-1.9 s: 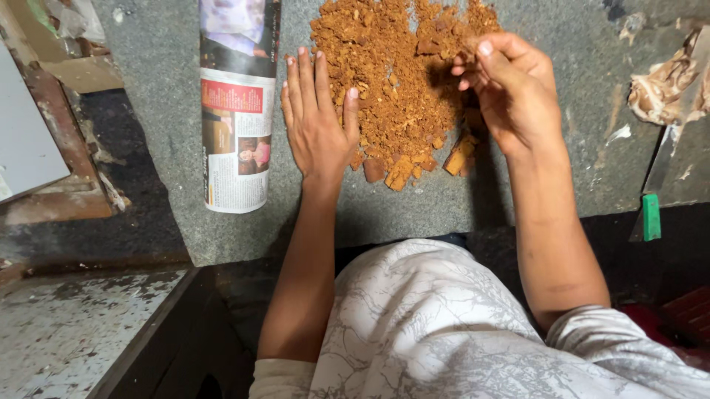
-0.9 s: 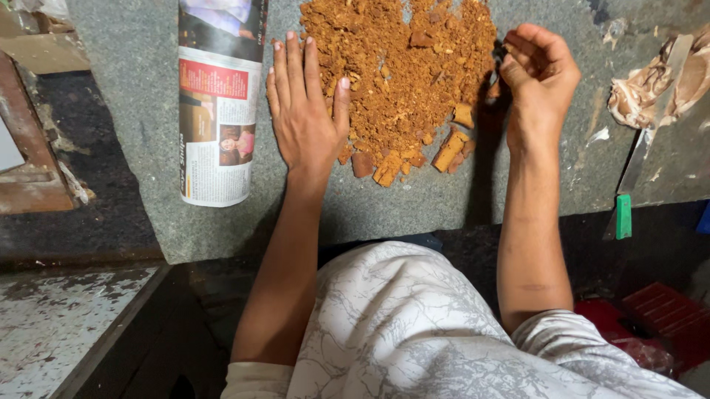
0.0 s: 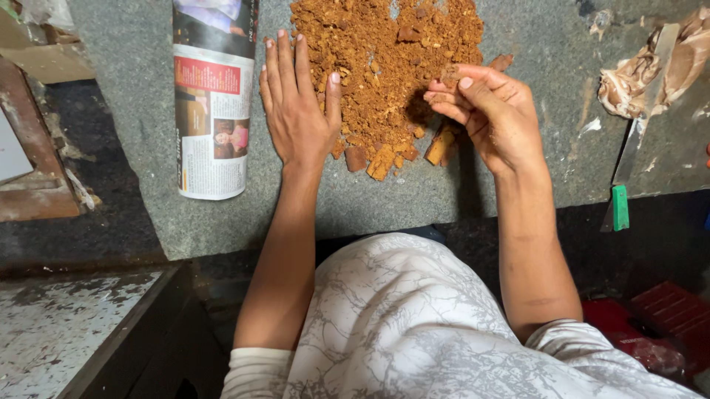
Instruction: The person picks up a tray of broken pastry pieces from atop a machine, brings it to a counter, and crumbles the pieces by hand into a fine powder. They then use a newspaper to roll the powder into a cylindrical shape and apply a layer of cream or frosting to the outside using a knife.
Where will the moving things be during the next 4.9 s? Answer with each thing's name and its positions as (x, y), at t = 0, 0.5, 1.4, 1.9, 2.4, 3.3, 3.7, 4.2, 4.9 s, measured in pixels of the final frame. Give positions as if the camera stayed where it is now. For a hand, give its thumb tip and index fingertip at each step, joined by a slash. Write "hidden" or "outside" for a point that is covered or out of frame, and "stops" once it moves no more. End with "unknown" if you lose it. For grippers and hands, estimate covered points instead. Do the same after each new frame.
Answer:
pile of brown pastry crumbs: (388, 75) (388, 86) (382, 70) (373, 67) (383, 70) (379, 54) (386, 61) (370, 80) (369, 111)
left hand: (331, 75)/(295, 37) (354, 81)/(303, 31) outside/(378, 18) (376, 24)/(370, 16) (393, 64)/(383, 53) (364, 37)/(345, 43) (330, 24)/(331, 14) (337, 75)/(316, 69) (315, 165)/(319, 142)
right hand: (468, 78)/(455, 73) (456, 93)/(483, 54) outside outside (400, 62)/(397, 45) (364, 29)/(374, 24) (405, 80)/(406, 59) (389, 97)/(400, 93) (427, 137)/(416, 125)

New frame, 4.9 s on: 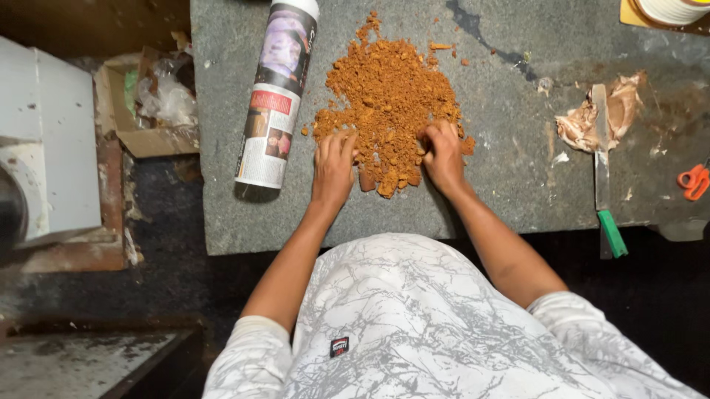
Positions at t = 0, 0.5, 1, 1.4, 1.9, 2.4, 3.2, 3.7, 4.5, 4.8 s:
pile of brown pastry crumbs: (388, 111) (384, 113) (385, 111) (389, 116) (394, 111) (388, 92) (384, 117) (377, 110) stops
left hand: (350, 158)/(354, 134) (350, 128)/(343, 133) (354, 116)/(354, 125) (370, 109)/(369, 120) (339, 137)/(338, 136) (344, 131)/(337, 119) (342, 153)/(331, 140) (353, 151)/(331, 129) (350, 111)/(348, 119) (354, 104)/(342, 104)
right hand: (432, 148)/(422, 138) (435, 119)/(437, 123) (431, 119)/(425, 118) (445, 82)/(429, 106) (357, 174)/(363, 146) (365, 94)/(377, 103) (360, 119)/(367, 116) (400, 97)/(399, 114) (385, 134)/(398, 96) (414, 95)/(436, 70)

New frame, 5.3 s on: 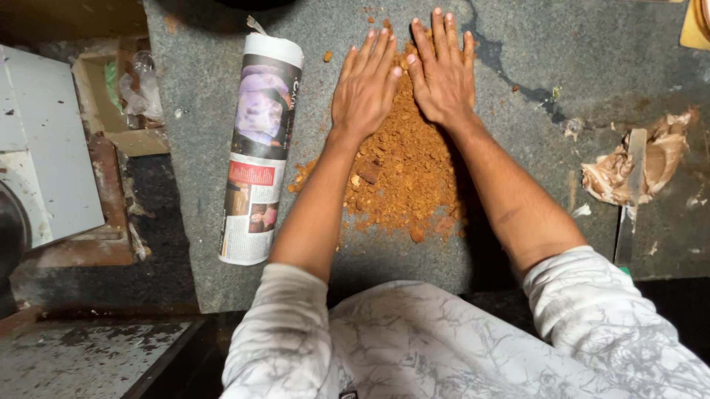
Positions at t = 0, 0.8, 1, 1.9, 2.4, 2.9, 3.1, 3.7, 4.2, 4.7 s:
pile of brown pastry crumbs: (399, 150) (393, 145) (393, 148) (405, 192) (387, 191) (391, 187) (396, 187) (388, 189) (379, 200) (367, 215)
left hand: (394, 70)/(387, 37) (397, 68)/(387, 34) (397, 117)/(387, 87) (320, 160)/(342, 164) (295, 173)/(320, 200) (345, 151)/(373, 129) (320, 144)/(361, 124) (326, 147)/(349, 131) (356, 158)/(387, 127) (342, 166)/(388, 130)
right hand: (410, 56)/(417, 22) (403, 66)/(402, 31) (399, 121)/(395, 100) (367, 198)/(356, 178) (400, 172)/(392, 181) (372, 215)/(357, 202) (367, 224)/(356, 208) (397, 184)/(376, 205) (412, 194)/(379, 141) (410, 221)/(387, 133)

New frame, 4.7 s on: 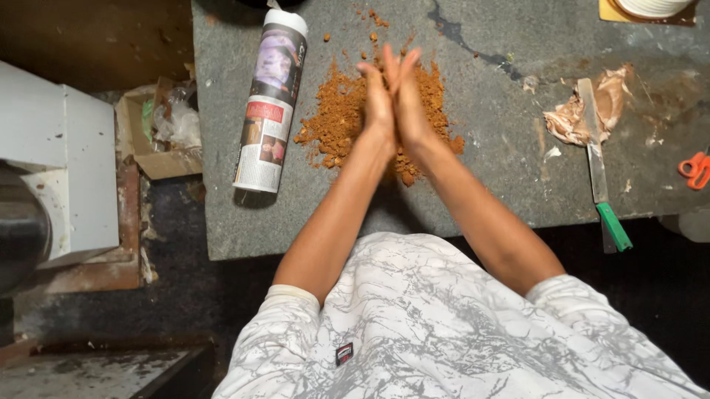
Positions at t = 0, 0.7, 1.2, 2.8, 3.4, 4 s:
left hand: (358, 67)/(391, 65) (365, 77)/(377, 79) (397, 161)/(385, 134) (348, 123)/(329, 105) (346, 122)/(327, 105) (347, 120)/(320, 101)
right hand: (415, 56)/(391, 39) (441, 72)/(431, 50) (394, 160)/(401, 130) unknown

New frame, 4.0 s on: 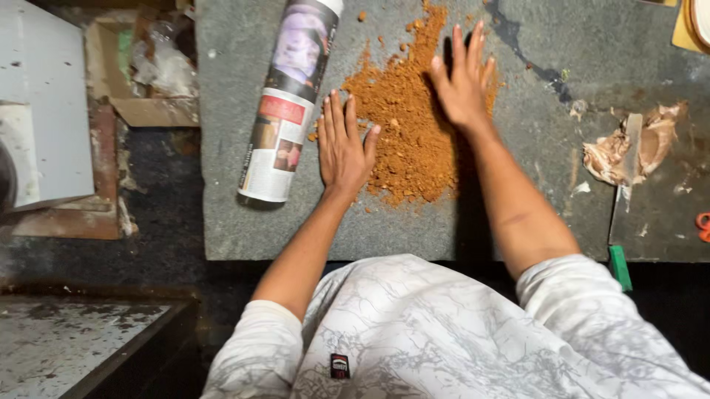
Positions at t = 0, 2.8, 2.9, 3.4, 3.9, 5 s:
pile of brown pastry crumbs: (408, 120) hidden (414, 101) (406, 105) (407, 108) (406, 112)
left hand: (377, 127)/(346, 94) (366, 115)/(339, 86) (365, 113)/(338, 85) (361, 116)/(334, 84) (357, 118)/(335, 88) (354, 118)/(334, 88)

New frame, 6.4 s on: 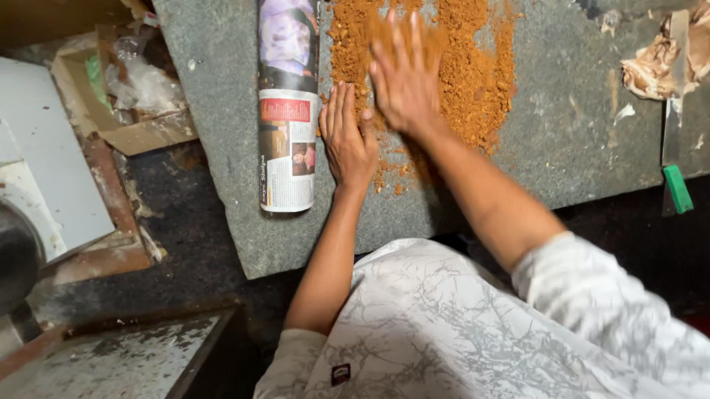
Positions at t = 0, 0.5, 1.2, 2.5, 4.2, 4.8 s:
pile of brown pastry crumbs: (422, 80) (426, 75) (436, 94) (438, 70) (411, 49) (411, 76)
left hand: (366, 109)/(348, 84) (379, 112)/(351, 84) (379, 113)/(353, 90) (381, 106)/(352, 82) outside (408, 5)/outside
right hand: (371, 70)/(371, 40) (393, 132)/(393, 85) (391, 137)/(404, 77) (436, 148)/(430, 105) unknown

